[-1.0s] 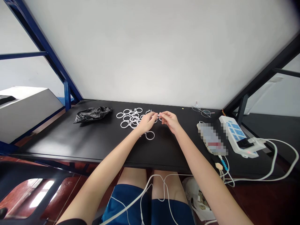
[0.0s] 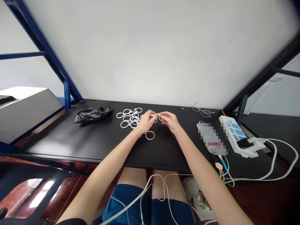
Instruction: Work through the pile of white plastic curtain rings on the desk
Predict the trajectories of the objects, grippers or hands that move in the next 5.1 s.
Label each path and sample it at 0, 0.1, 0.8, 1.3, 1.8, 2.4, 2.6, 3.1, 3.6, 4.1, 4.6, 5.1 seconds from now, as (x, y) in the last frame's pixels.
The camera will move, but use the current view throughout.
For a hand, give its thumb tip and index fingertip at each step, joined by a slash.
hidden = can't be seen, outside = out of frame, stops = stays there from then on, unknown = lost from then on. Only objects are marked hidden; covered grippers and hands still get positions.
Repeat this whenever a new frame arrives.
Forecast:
left hand: (158, 114)/(157, 116) (158, 114)/(157, 116) (158, 115)/(157, 116) (160, 118)/(161, 119) (162, 117)/(162, 121) (162, 117)/(158, 123) stops
right hand: (159, 115)/(159, 115) (159, 115)/(159, 115) (159, 115)/(160, 115) (159, 114)/(163, 125) stops

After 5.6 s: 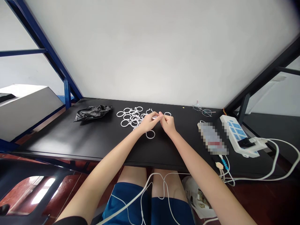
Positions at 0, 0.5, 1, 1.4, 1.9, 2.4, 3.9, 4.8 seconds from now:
white plastic curtain ring: (157, 117) (157, 116) (157, 116) (162, 116) (164, 114) (164, 115) (172, 118) hidden
white plastic curtain ring: hidden hidden hidden hidden (154, 119) (154, 119) (155, 120) (158, 114)
left hand: (162, 116)/(161, 119) (162, 116)/(161, 119) (162, 116)/(161, 118) (163, 118)/(160, 117) (159, 122)/(158, 119) (154, 123)/(157, 122) (154, 125)/(156, 124) (161, 117)/(158, 118)
right hand: (159, 114)/(164, 124) (160, 114)/(163, 124) (161, 112)/(163, 123) (166, 109)/(167, 118) (167, 108)/(168, 116) (168, 109)/(169, 117) (172, 112)/(174, 113) (174, 109)/(176, 112)

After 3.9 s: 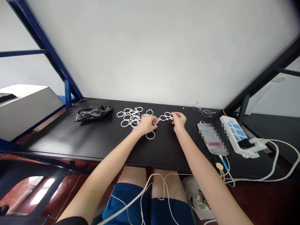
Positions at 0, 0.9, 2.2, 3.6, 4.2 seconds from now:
white plastic curtain ring: (155, 121) (159, 115) (159, 115) (157, 114) (157, 112)
left hand: (154, 126)/(157, 124) (161, 118)/(158, 118) (162, 115)/(161, 118) (158, 113)/(156, 112) (160, 113)/(157, 109)
right hand: (172, 113)/(174, 113) (174, 110)/(176, 112) (161, 113)/(162, 115) stops

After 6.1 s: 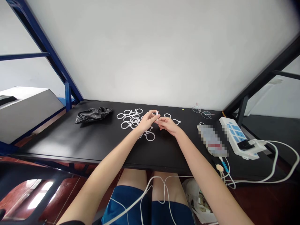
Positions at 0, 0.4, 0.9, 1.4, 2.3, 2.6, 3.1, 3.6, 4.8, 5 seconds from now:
white plastic curtain ring: (157, 116) (157, 116) (157, 115) (157, 116) (157, 116) (158, 117) (166, 116) (166, 118) stops
left hand: (160, 115)/(160, 113) (160, 115)/(160, 113) (160, 116)/(160, 113) (160, 116)/(160, 113) (160, 117)/(157, 115) (161, 121)/(158, 118) (155, 124)/(158, 118) (154, 125)/(156, 121) (151, 121)/(150, 118) (150, 121)/(151, 118)
right hand: (156, 123)/(157, 123) (156, 123)/(157, 124) (156, 123)/(157, 124) (156, 122)/(158, 124) (160, 114)/(160, 116) (161, 114)/(162, 115) (166, 112)/(168, 112) (164, 116)/(165, 115) (161, 118)/(163, 117) (160, 117)/(162, 117)

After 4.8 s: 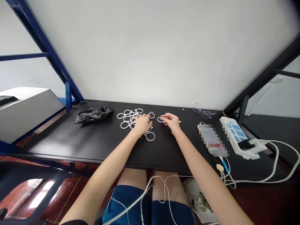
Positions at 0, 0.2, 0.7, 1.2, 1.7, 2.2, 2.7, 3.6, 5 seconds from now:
white plastic curtain ring: (150, 136) (150, 136) (154, 136) (154, 126) (157, 122) (158, 121) (158, 121) (159, 119) (160, 117)
left hand: (151, 121)/(150, 118) (150, 121)/(151, 118) (149, 120)/(149, 118) (150, 115)/(152, 115) (155, 119)/(158, 118) (156, 118)/(157, 118) (156, 118)/(157, 118) (156, 117)/(158, 115) (156, 115)/(158, 115)
right hand: (162, 118)/(163, 116) (161, 117)/(162, 117) (153, 135)/(154, 134) (154, 128)/(155, 128) (154, 123)/(157, 124) (155, 122)/(157, 124) (154, 122)/(156, 123) (158, 117)/(159, 118) (160, 114)/(163, 117)

